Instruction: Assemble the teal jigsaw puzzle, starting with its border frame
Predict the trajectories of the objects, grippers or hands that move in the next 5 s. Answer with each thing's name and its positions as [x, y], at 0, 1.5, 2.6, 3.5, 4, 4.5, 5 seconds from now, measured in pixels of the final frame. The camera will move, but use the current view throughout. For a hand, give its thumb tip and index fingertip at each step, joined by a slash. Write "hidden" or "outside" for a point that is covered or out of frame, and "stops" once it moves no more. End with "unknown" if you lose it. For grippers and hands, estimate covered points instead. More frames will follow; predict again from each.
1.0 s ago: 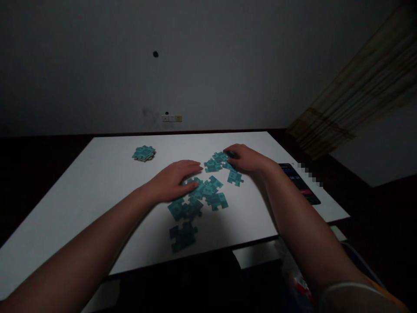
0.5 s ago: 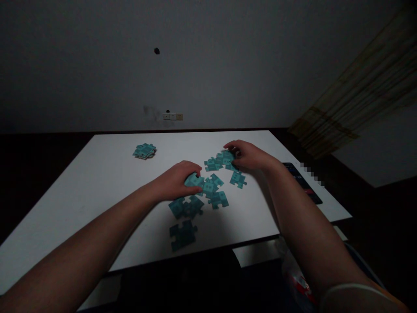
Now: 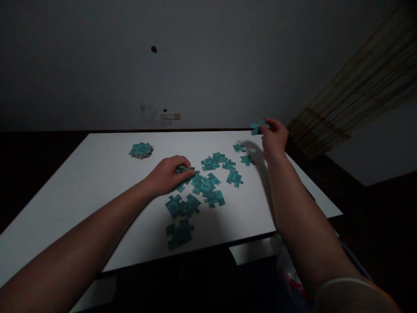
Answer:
teal jigsaw piece: [180, 234] [180, 234] [180, 234] [193, 212] [209, 211] stops
teal jigsaw piece: [258, 128] [225, 151] [238, 150] stops
teal jigsaw piece: [214, 198] [214, 198] [214, 198] [219, 189] [201, 159] [187, 165] [189, 168]
left hand: [194, 171]/[190, 171] [192, 175]/[191, 160] [177, 225]/[198, 173] [179, 212]/[189, 166] [201, 175]/[196, 154] [191, 164]/[193, 158] [193, 163]/[194, 160]
right hand: [258, 126]/[256, 119] [221, 154]/[217, 152] [218, 194]/[223, 186] [228, 196]/[233, 192] [203, 166]/[208, 165] [197, 162]/[198, 167] [199, 168]/[199, 170]

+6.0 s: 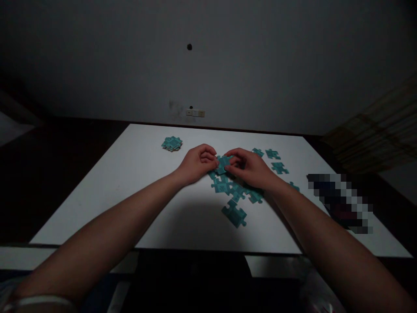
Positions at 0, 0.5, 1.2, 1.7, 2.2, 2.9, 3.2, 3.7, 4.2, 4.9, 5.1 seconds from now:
teal jigsaw corner piece: hidden hidden hidden hidden hidden [253, 189] [253, 189] [252, 189] [221, 164] [220, 172] [213, 181]
teal jigsaw piece: [223, 164] [244, 146] [237, 144] [232, 145] stops
left hand: [221, 166]/[215, 157] [218, 173]/[222, 166] [223, 177]/[223, 169] [222, 177]/[224, 171] [222, 174]/[224, 170] [224, 186]/[228, 177] [224, 186]/[228, 177] [224, 183]/[228, 175] [215, 159]/[218, 161] [219, 169]/[218, 165] [213, 178]/[212, 176]
right hand: [223, 170]/[223, 159] [249, 146]/[247, 144] [245, 150]/[237, 146] [237, 151]/[235, 148] [242, 151]/[237, 149] [235, 153]/[231, 150] [241, 157]/[235, 153] [253, 197]/[245, 191] [225, 161]/[223, 156] [224, 166]/[226, 166] [223, 168]/[226, 169]

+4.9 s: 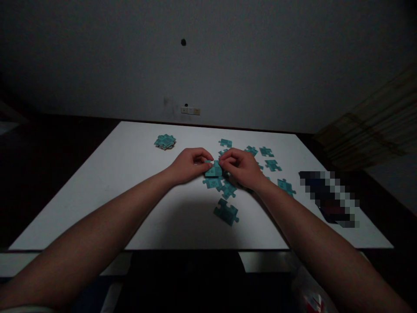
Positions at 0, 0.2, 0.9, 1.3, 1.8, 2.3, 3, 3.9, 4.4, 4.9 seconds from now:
teal jigsaw corner piece: [213, 170] [207, 179] [216, 175] [231, 151] [227, 157] [229, 152] [257, 213] [260, 218] [259, 218] [262, 219]
left hand: [213, 167]/[211, 163] [206, 176]/[205, 174] [213, 172]/[211, 172] [210, 170]/[214, 167] [214, 185]/[220, 175] [213, 183]/[219, 174] [214, 184]/[219, 174] [214, 187]/[217, 172] [215, 185]/[219, 173] [212, 162]/[211, 161]
right hand: [218, 164]/[220, 164] [216, 166]/[220, 167] [217, 168]/[216, 164] [236, 148]/[233, 143] [231, 153]/[228, 150] [233, 151]/[231, 146] [259, 202]/[251, 205] [258, 214]/[256, 207] [259, 214]/[255, 207] [267, 197]/[255, 191]

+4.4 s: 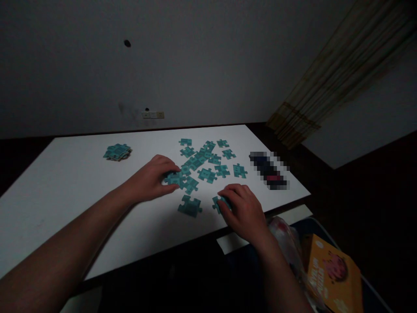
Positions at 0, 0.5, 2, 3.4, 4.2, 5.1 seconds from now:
teal jigsaw piece: [173, 178] [173, 171] [166, 173] [175, 177] [172, 178] [171, 178]
left hand: [179, 186]/[181, 173] [171, 164]/[173, 164] [174, 183]/[175, 166] [178, 180]/[185, 175] stops
right hand: [220, 201]/[216, 196] [222, 185]/[214, 182] [197, 168]/[190, 158] [211, 134]/[213, 133] [209, 150]/[201, 147] [204, 162]/[208, 158]

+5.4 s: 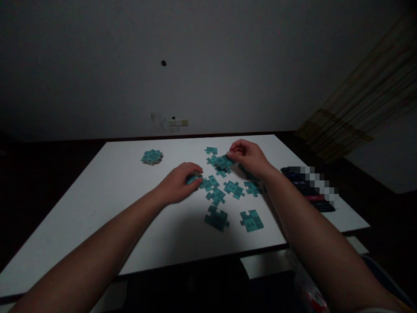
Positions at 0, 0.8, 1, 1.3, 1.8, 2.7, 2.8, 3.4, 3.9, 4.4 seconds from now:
teal jigsaw piece: [194, 178] [199, 170] [200, 171] [188, 160] stops
teal jigsaw piece: [216, 197] [216, 197] [216, 197] [216, 197] [216, 197] [215, 187] [217, 182] [224, 168] hidden hidden
teal jigsaw piece: hidden hidden hidden [191, 184] [191, 184] [191, 184] [191, 184] [191, 184] [189, 181] [185, 165]
left hand: [201, 180]/[205, 175] [199, 177]/[202, 164] [198, 176]/[201, 169] [183, 163]/[185, 161] [184, 168]/[189, 167] [187, 170]/[190, 165] [187, 170]/[190, 165] [189, 170]/[192, 167] [194, 190]/[193, 179] [182, 161]/[185, 156]
right hand: [224, 155]/[231, 152] [206, 175]/[208, 169] [206, 177]/[207, 170] [214, 160]/[213, 161] [222, 196]/[217, 191] [213, 182]/[209, 181] [214, 174]/[208, 173] [226, 164]/[218, 165] [208, 186]/[199, 177] [220, 162]/[216, 158]

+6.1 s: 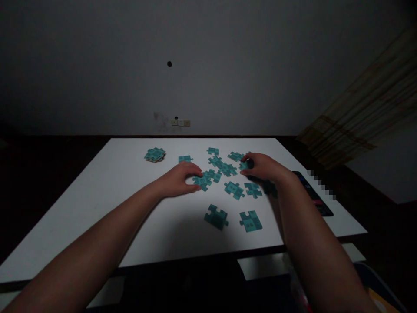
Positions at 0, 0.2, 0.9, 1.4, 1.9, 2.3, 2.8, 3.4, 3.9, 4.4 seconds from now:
teal jigsaw piece: [216, 217] [216, 217] [216, 217] [216, 217] [216, 217] [216, 217] [216, 217] [216, 217] [217, 216] [207, 199]
teal jigsaw corner piece: [246, 164] [244, 162] [168, 224] [165, 225] stops
teal jigsaw piece: [203, 182] [203, 181] [203, 181] [205, 180] [207, 179] [210, 181] [218, 174] [210, 179] [220, 171] [212, 178]
left hand: [199, 189]/[203, 178] [194, 174]/[197, 172] [184, 168]/[190, 162] [184, 167]/[189, 161] [185, 168]/[189, 162] [204, 184]/[206, 175] [207, 192]/[213, 186] [203, 186]/[204, 175] [213, 217]/[217, 199] [206, 210]/[212, 194]
right hand: [242, 172]/[241, 162] [240, 164]/[238, 162] [173, 220]/[163, 221] [197, 187]/[191, 180] [207, 183]/[199, 180] [216, 180]/[208, 173] [221, 178]/[210, 172] [211, 183]/[199, 169] [219, 176]/[210, 168] [209, 181]/[202, 178]

